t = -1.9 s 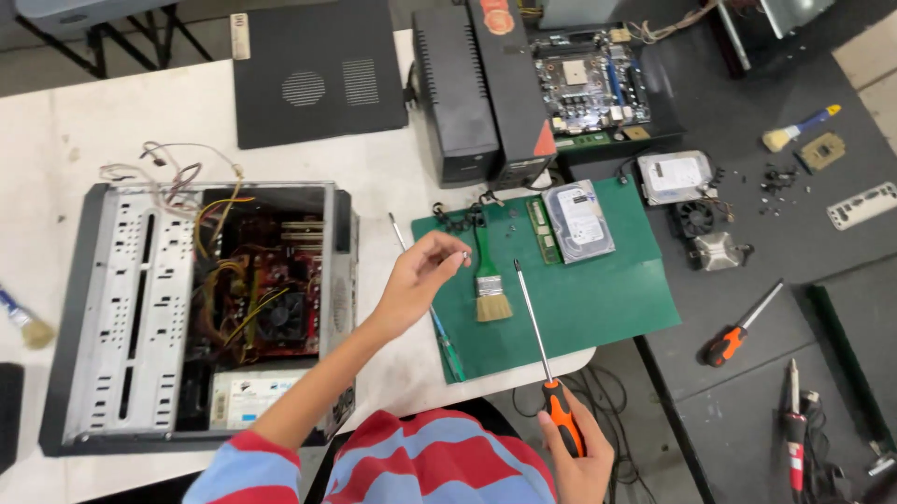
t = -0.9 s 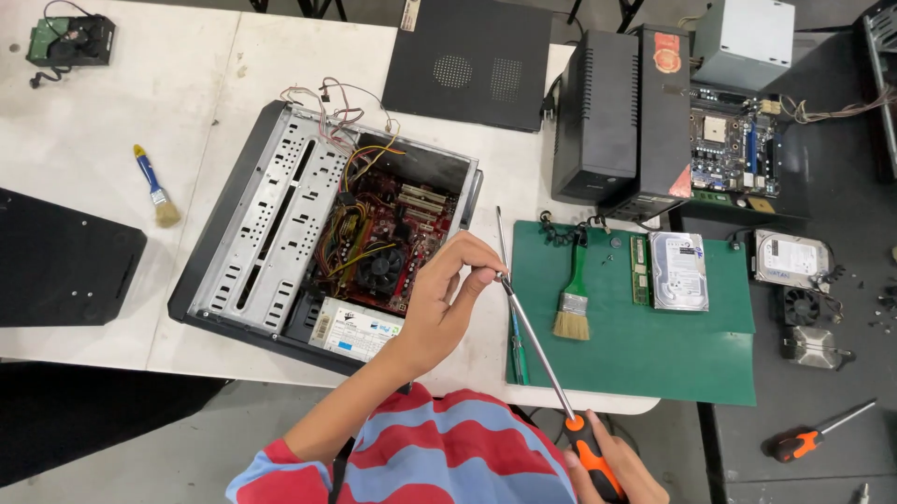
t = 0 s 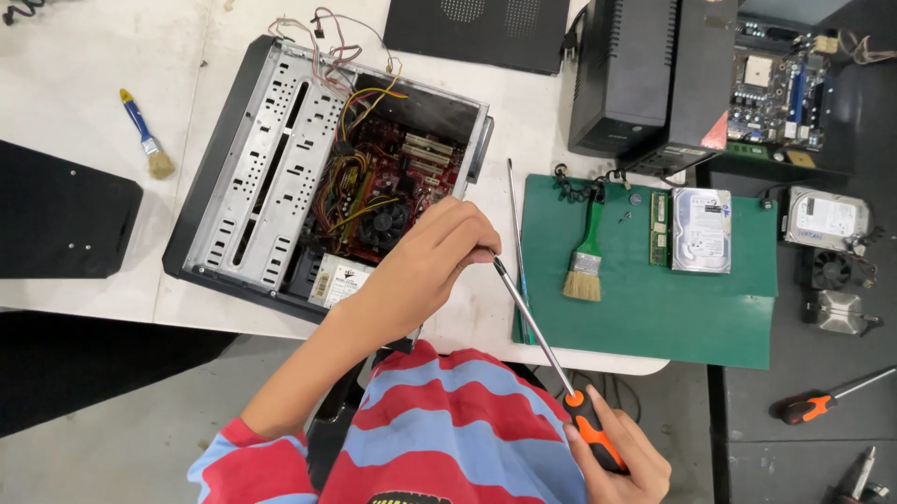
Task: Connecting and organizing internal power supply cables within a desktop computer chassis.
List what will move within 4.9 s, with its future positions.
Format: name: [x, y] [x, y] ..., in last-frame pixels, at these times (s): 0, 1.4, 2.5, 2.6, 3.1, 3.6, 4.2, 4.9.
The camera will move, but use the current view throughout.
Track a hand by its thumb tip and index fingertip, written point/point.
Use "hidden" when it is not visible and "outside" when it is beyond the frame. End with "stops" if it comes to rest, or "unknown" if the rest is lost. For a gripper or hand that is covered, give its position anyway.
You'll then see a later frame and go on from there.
orange and black screwdriver: [572, 393] [537, 391] [459, 339] [460, 338] [462, 338] [456, 338] [483, 341] [507, 366]
small screw: [495, 258] [447, 321] [449, 283] [449, 284] [468, 285] [471, 276] [394, 306] [412, 339]
left hand: [486, 244]/[490, 256] [349, 322]/[322, 274] [340, 320]/[314, 281] [339, 320]/[313, 282] [327, 331]/[318, 283] [342, 334]/[325, 282] stops
right hand: [566, 420]/[592, 392] [547, 417]/[552, 386] [448, 357]/[446, 345] [449, 358]/[445, 346] [445, 355]/[439, 341] [442, 357]/[440, 344] [492, 352]/[489, 341] [539, 371]/[527, 362]

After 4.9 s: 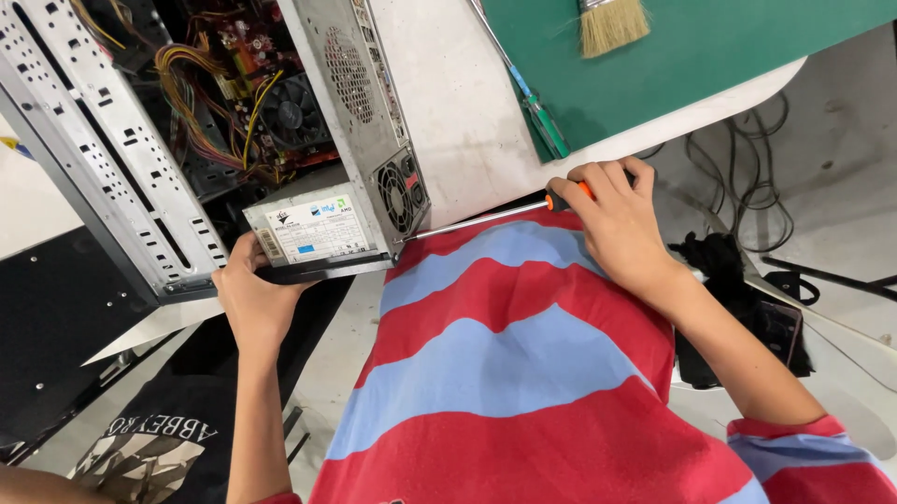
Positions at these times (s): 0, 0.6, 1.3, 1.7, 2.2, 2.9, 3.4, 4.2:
orange and black screwdriver: [533, 207] [542, 213] [544, 220] [540, 212] [542, 209] [549, 188] [541, 176] [540, 200]
right hand: [577, 193]/[557, 188] [599, 196]/[564, 189] [589, 226]/[561, 199] [603, 241]/[582, 195] [609, 231]/[567, 167] [635, 42]/[609, 91] [631, 147]/[640, 86] [639, 190]/[642, 130]

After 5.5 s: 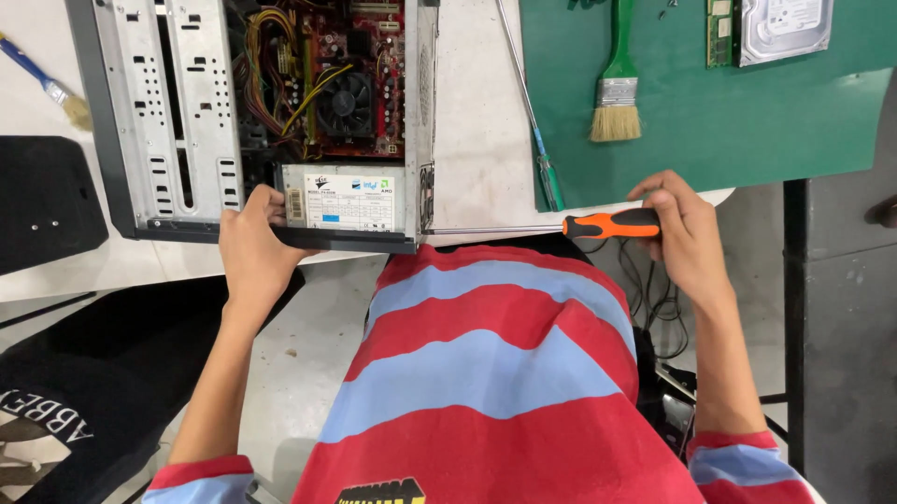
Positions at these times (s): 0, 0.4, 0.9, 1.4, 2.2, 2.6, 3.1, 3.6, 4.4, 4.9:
right hand: [659, 183]/[637, 210] [640, 184]/[616, 184] [636, 229]/[642, 180] [645, 188]/[626, 209] [636, 200]/[621, 192] [638, 206]/[624, 203] [632, 200]/[624, 205] [632, 206]/[617, 206] [636, 235]/[654, 202] [639, 231]/[655, 204]

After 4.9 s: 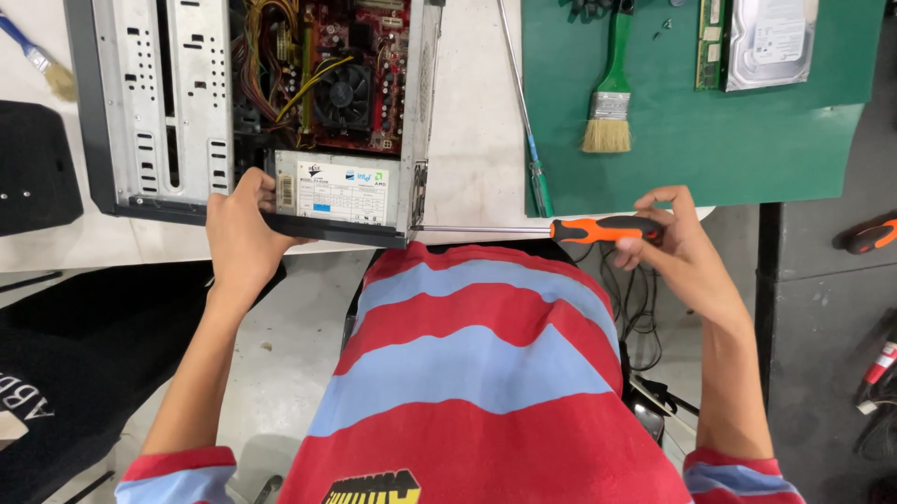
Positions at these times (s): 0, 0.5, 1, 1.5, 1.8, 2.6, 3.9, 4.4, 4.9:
left hand: [317, 238]/[273, 199] [314, 241]/[275, 191] [315, 240]/[275, 193] [311, 240]/[276, 189] [312, 242]/[263, 165] [313, 241]/[268, 152] [317, 240]/[267, 149] [316, 231]/[282, 192] [311, 235]/[277, 194]
right hand: [626, 238]/[642, 213] [634, 225]/[639, 197] [631, 224]/[635, 205] [635, 218]/[624, 198] [609, 259]/[621, 200] [621, 229]/[637, 206] [606, 272]/[617, 202] [606, 251]/[611, 209] [603, 243]/[614, 200]

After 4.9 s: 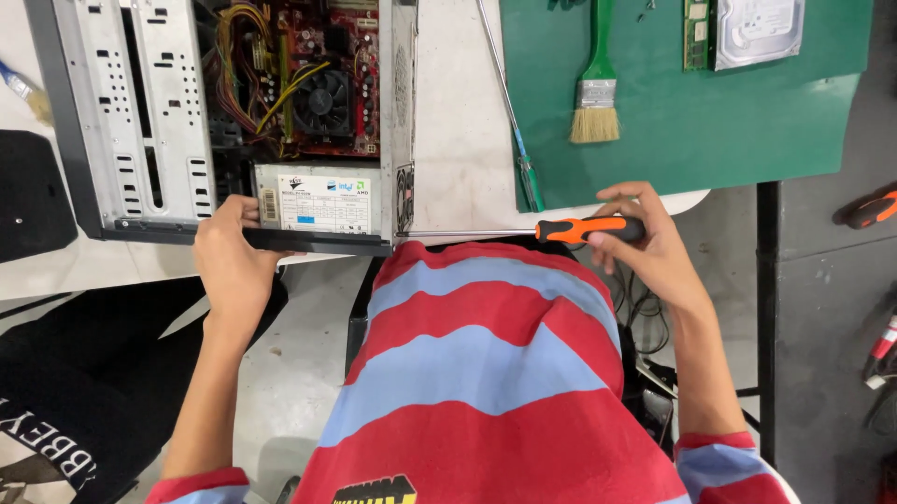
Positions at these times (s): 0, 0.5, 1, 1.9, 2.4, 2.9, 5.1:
orange and black screwdriver: [531, 231] [533, 229] [564, 212] [572, 146] [553, 151] [555, 136] [535, 133]
open desktop computer case: [231, 91] [231, 91] [231, 91] [231, 91] [201, 75] [231, 81] hidden
left hand: [300, 246]/[261, 208] [298, 248]/[254, 202] [314, 249]/[243, 178] [338, 247]/[246, 142] [347, 270]/[282, 142] [412, 139]/[365, 40] unknown
right hand: [592, 238]/[602, 193] [600, 198]/[578, 217] [639, 222]/[638, 220] [580, 194]/[608, 176] [552, 193]/[570, 175] [554, 186]/[572, 170] unknown

